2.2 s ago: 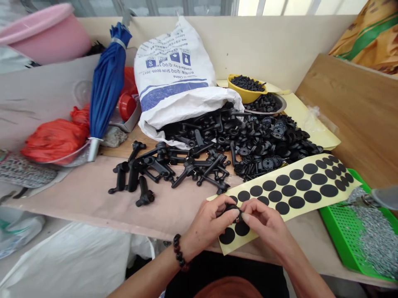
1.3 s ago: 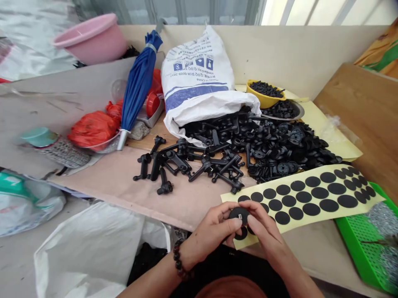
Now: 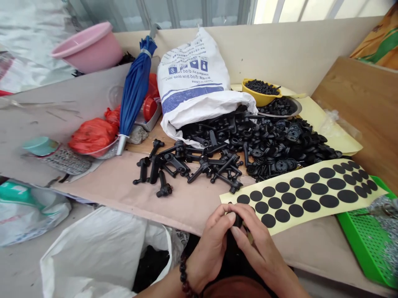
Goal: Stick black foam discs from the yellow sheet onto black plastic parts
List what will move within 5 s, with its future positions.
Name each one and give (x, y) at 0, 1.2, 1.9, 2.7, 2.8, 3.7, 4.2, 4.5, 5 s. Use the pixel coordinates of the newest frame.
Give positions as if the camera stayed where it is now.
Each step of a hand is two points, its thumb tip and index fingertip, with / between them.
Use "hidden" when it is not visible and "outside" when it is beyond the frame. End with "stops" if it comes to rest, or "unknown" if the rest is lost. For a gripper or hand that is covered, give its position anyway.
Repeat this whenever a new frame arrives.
black plastic lever part: (236, 220) (240, 216) (245, 227) (238, 232) (236, 234) (134, 259) hidden hidden hidden
black foam disc: (237, 219) (240, 214) (244, 225) (237, 230) (234, 232) (131, 259) hidden hidden hidden
left hand: (235, 216)/(239, 214) (236, 212)/(240, 205) (244, 225)/(250, 214) (237, 223)/(242, 221) (232, 223)/(237, 221) (120, 254)/(129, 249) (231, 238)/(233, 229) (231, 234)/(234, 223) (230, 233)/(232, 226)
right hand: (235, 227)/(227, 209) (242, 228)/(246, 199) (248, 236)/(240, 210) (242, 240)/(233, 215) (238, 241)/(231, 216) (243, 223)/(239, 209) (242, 217)/(236, 215) (243, 217)/(238, 216) (240, 221)/(239, 228)

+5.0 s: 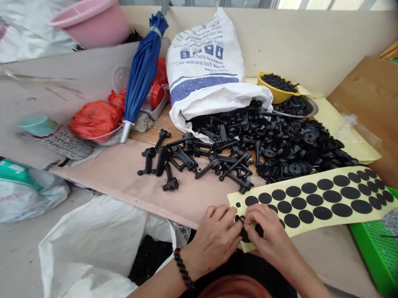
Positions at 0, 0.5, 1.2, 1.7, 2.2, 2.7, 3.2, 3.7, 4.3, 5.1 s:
black plastic lever part: hidden hidden (245, 184) (248, 200) (252, 208) (254, 209) (254, 211) (253, 210) (253, 213) (213, 230)
black foam disc: (241, 220) (247, 227) (282, 209) (278, 208) (268, 212) (263, 213) (262, 213) (260, 213) (259, 214) (219, 228)
left hand: (239, 235)/(241, 227) (242, 192)/(250, 184) (253, 193)/(248, 180) (254, 203)/(245, 182) (251, 215)/(258, 200) (246, 215)/(258, 203) (251, 213)/(259, 204) (251, 214)/(257, 205) (255, 213)/(256, 209) (222, 236)/(221, 218)
right hand: (250, 223)/(250, 231) (256, 228)/(262, 235) (292, 208)/(290, 214) (284, 208)/(286, 216) (276, 211)/(280, 220) (272, 212)/(276, 221) (270, 213)/(274, 222) (268, 212)/(272, 221) (267, 212)/(264, 219) (239, 234)/(230, 218)

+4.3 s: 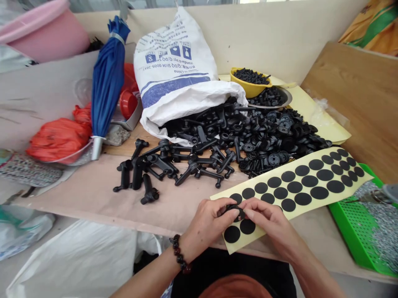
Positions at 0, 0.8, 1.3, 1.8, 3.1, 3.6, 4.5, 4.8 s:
black plastic lever part: (234, 212) (193, 238) hidden hidden hidden hidden hidden hidden
black plastic lever part: hidden hidden hidden hidden (207, 180) (222, 196) (236, 209) (236, 209)
black foam disc: (239, 213) (198, 235) hidden hidden hidden hidden hidden hidden
black foam disc: (232, 234) (232, 234) (232, 234) (231, 235) (247, 223) (251, 212) (245, 211) (244, 211)
left hand: (236, 211)/(238, 207) (200, 243)/(201, 224) (196, 259)/(206, 242) (227, 250)/(232, 239) (210, 200)/(213, 200) (218, 207)/(230, 193) (228, 221)/(247, 200) (228, 219)/(246, 203)
right hand: (245, 210)/(244, 217) (217, 238)/(207, 223) (242, 235)/(236, 231) (243, 231)/(239, 237) (258, 221)/(263, 230) (262, 210)/(265, 219) (254, 209)/(260, 218) (252, 209)/(258, 218)

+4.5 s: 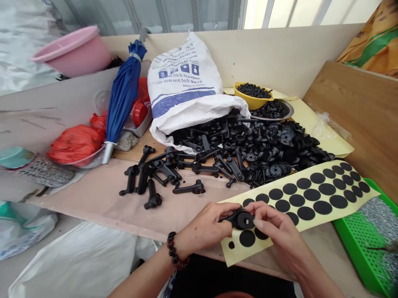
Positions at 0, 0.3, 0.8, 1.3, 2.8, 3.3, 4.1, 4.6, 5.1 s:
yellow sheet of foam discs: (298, 200) (298, 200) (298, 200) (298, 200) (265, 215) (293, 203) stops
black plastic lever part: (190, 189) (190, 189) (190, 189) (190, 189) (190, 189) (190, 189) (193, 187) (226, 214) (240, 223)
black foam disc: (247, 238) (247, 238) (247, 238) (247, 238) (247, 238) (247, 239) (249, 253) (256, 221) (247, 224)
left hand: (228, 230)/(247, 211) (228, 228)/(247, 213) (236, 224)/(248, 214) (239, 223)/(241, 220) (242, 275)/(238, 256) (248, 264)/(247, 241) (192, 205)/(199, 191) (231, 219)/(232, 204) (237, 233)/(251, 215)
right hand: (255, 220)/(260, 230) (253, 220)/(258, 229) (252, 222)/(258, 231) (247, 224)/(255, 233) (252, 249)/(252, 240) (257, 236)/(253, 240) (258, 251)/(263, 263) (264, 224)/(269, 237) (257, 222)/(263, 233)

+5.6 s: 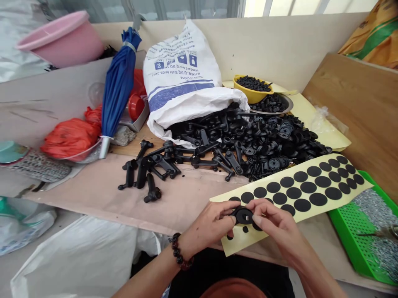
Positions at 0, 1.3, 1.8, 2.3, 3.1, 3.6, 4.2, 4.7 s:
black plastic lever part: (237, 216) (223, 217) (197, 228) (169, 239) hidden hidden hidden hidden
black foam disc: (244, 216) (229, 219) (200, 230) (168, 243) hidden hidden hidden hidden
black foam disc: hidden hidden hidden hidden (238, 215) (236, 216) (239, 225) (252, 221)
left hand: (235, 221)/(245, 207) (228, 220)/(230, 214) unknown
right hand: (253, 215)/(257, 225) (250, 212)/(240, 209) unknown

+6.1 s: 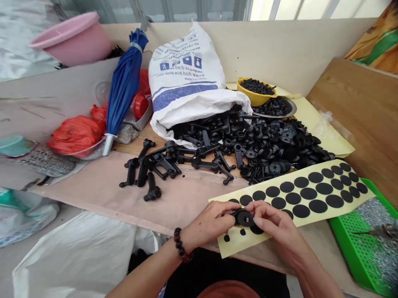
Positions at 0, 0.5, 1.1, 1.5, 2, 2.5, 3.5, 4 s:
black plastic lever part: (238, 217) (237, 217) (234, 220) (228, 222) (211, 225) hidden hidden hidden
black foam disc: (245, 219) (243, 219) (240, 220) (234, 220) (212, 224) hidden hidden hidden
black foam disc: (234, 202) (234, 202) (234, 202) (234, 202) (234, 202) (234, 202) (231, 207) (233, 216)
left hand: (232, 223)/(245, 215) (236, 221)/(246, 216) (238, 220)/(240, 216) (233, 225)/(235, 216) (212, 232)/(213, 218) (172, 236)/(184, 224) (226, 219)/(228, 217) (235, 177)/(230, 177)
right hand: (254, 217)/(260, 226) (253, 218)/(258, 227) (250, 220)/(251, 228) (251, 219)/(242, 208) (215, 238)/(207, 215) (241, 206)/(237, 205) (237, 209)/(239, 216) (241, 215)/(244, 223)

